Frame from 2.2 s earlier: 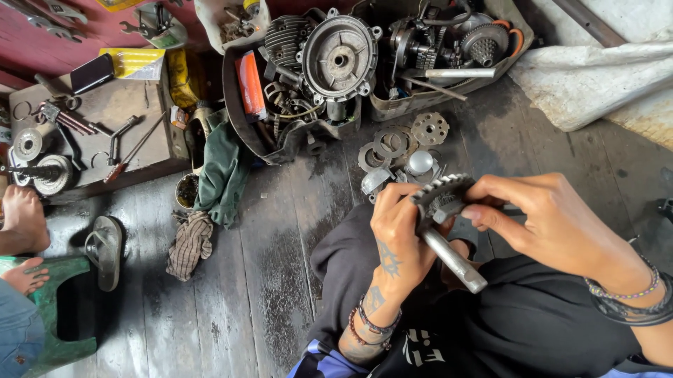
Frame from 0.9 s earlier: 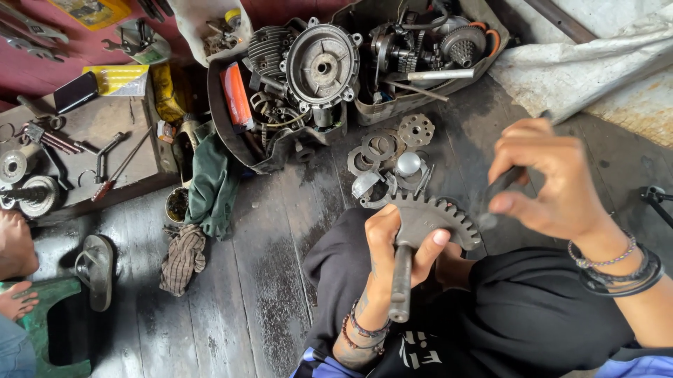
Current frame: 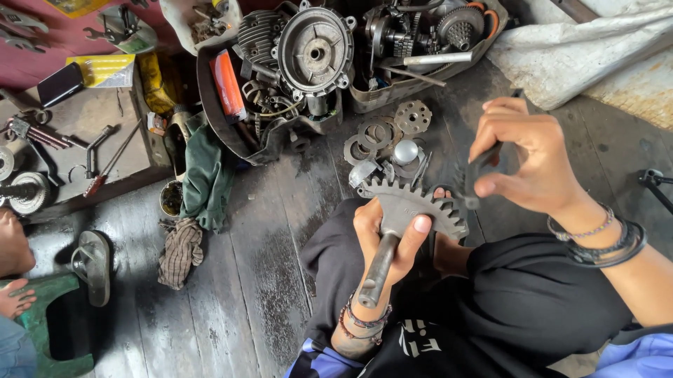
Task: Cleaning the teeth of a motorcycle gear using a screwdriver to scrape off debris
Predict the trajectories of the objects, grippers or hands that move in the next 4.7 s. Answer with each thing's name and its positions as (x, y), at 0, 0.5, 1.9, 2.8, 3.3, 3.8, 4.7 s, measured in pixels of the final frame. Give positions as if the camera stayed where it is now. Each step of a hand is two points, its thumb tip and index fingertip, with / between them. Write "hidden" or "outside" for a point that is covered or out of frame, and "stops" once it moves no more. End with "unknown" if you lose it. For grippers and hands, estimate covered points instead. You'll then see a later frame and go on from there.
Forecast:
toothed sector gear with shaft: (403, 220) (402, 224) (420, 227) (424, 236) (426, 241) stops
black-handled wire brush: (484, 160) (488, 175) (508, 179) (511, 190) (488, 201) (493, 172) (498, 183)
left hand: (427, 219)/(420, 211) (427, 224)/(420, 214) (451, 234)/(442, 221) (454, 245)/(446, 230) (455, 251)/(445, 237) (456, 250)/(444, 240) (459, 253)/(441, 246)
right hand: (469, 200)/(484, 177) (468, 233)/(483, 192) (479, 173)/(507, 194) (491, 166)/(505, 190) (468, 170)/(493, 188) (464, 154)/(488, 174) (478, 156)/(506, 189)

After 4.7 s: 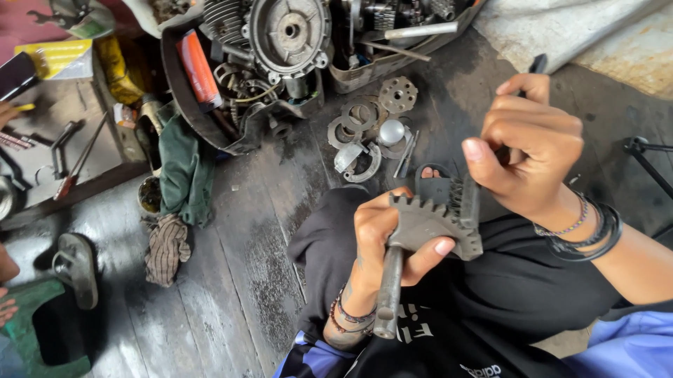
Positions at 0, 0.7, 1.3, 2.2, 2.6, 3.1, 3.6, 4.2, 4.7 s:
toothed sector gear with shaft: (417, 231) (417, 232) (422, 237) (423, 220) (428, 229) (430, 228) (433, 236) (435, 243) (436, 246)
black-handled wire brush: (489, 163) (486, 163) (473, 146) (499, 205) (487, 154) (493, 172) (476, 164) (492, 139) (468, 162)
left hand: (450, 240)/(431, 233) (451, 240)/(420, 233) (454, 249)/(436, 239) (453, 221)/(430, 216) (460, 238)/(442, 226) (460, 232)/(442, 225) (463, 248)/(450, 234) (464, 255)/(453, 242) (464, 264)/(445, 253)
right hand: (467, 134)/(498, 168) (449, 145)/(483, 170) (442, 136)/(470, 156) (469, 161)/(491, 188) (453, 145)/(478, 174) (462, 144)/(482, 171) (450, 138)/(477, 164) (464, 113)/(478, 148) (441, 146)/(464, 164)

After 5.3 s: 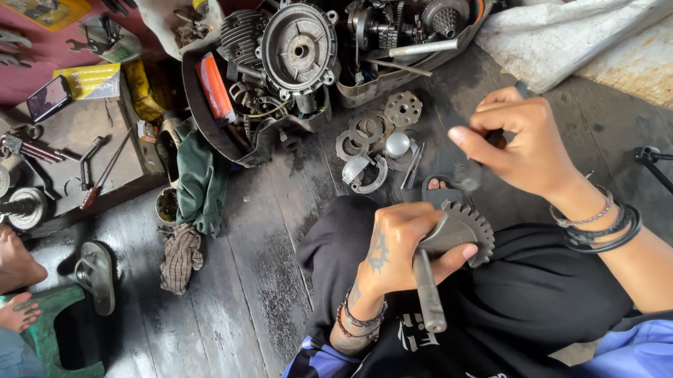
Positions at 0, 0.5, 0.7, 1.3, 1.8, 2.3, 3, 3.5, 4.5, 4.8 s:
toothed sector gear with shaft: (447, 236) (451, 246) (456, 244) (452, 248) (456, 245) (417, 228) (343, 178) (347, 175) (346, 176) (352, 175)
black-handled wire brush: (488, 145) (517, 170) (535, 165) (515, 157) (514, 158) (481, 123) (431, 157) (421, 156) stops
flathead screwdriver: (413, 166) (413, 166) (413, 166) (413, 166) (413, 166) (413, 166) (413, 166) (413, 166) (413, 155) (456, 111)
left hand: (469, 246)/(448, 236) (475, 259)/(456, 246) (487, 253)/(434, 260) (486, 258)/(431, 264) (484, 252)/(432, 260) (448, 237)/(427, 239) (352, 177)/(354, 160) (362, 178)/(361, 159) (367, 181)/(361, 161) (391, 185)/(371, 160)
right hand: (456, 140)/(475, 156) (458, 159)/(486, 179) (449, 155)/(480, 186) (451, 139)/(472, 173) (441, 147)/(463, 178) (459, 119)/(468, 151) (426, 161)/(423, 155) (410, 167)/(414, 166) (404, 168)/(410, 169) (428, 146)/(433, 139)

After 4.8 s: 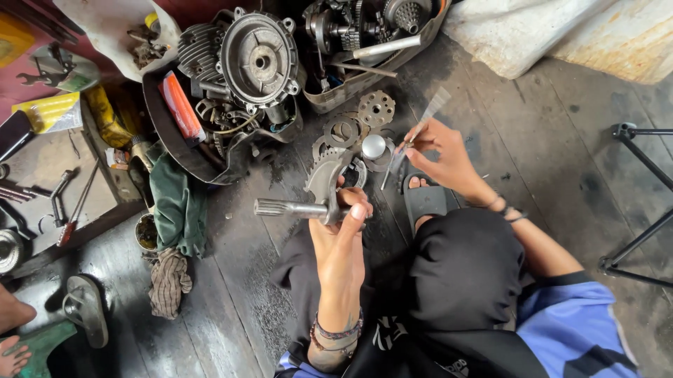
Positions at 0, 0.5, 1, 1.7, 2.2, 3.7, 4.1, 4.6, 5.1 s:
toothed sector gear with shaft: (324, 197) (307, 214) (324, 216) (325, 215) (326, 221) (393, 278) (392, 273) (399, 279) (398, 278)
flathead screwdriver: (415, 131) (436, 330) (481, 297) (563, 315) hidden (450, 332) (464, 354) (456, 342) (461, 355)
left hand: (364, 205)/(343, 178) (351, 216)/(322, 192) (365, 213)/(341, 191) (366, 212)/(341, 192) (360, 227)/(337, 196) (426, 295)/(412, 278) (426, 289)/(416, 272) (424, 300)/(420, 284) (422, 297)/(419, 278)
right hand: (406, 150)/(411, 143) (407, 277)/(413, 264) (414, 273)/(409, 253) (401, 241)/(395, 228) (415, 253)/(387, 243) (487, 271)/(468, 266) (490, 270)/(472, 250) (486, 272)/(471, 269) (501, 262)/(474, 245)

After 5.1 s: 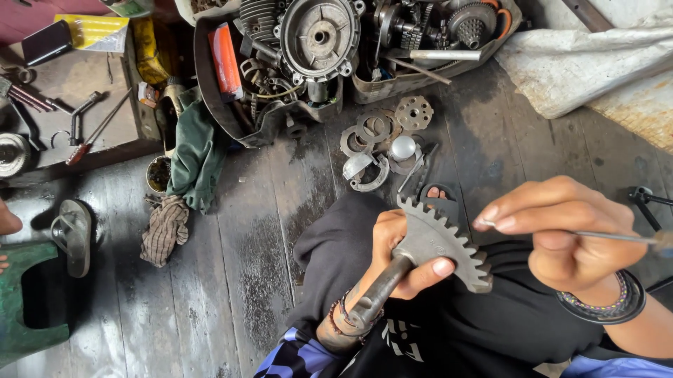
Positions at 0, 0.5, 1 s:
toothed sector gear with shaft: (424, 245) (417, 211) (411, 183)
flathead screwdriver: (594, 235) (602, 225) (584, 261)
left hand: (447, 265)/(444, 250) (448, 223)/(431, 204) (453, 205)/(424, 182)
right hand: (544, 237)/(511, 224) (556, 225)/(523, 219) (564, 264)/(518, 252)

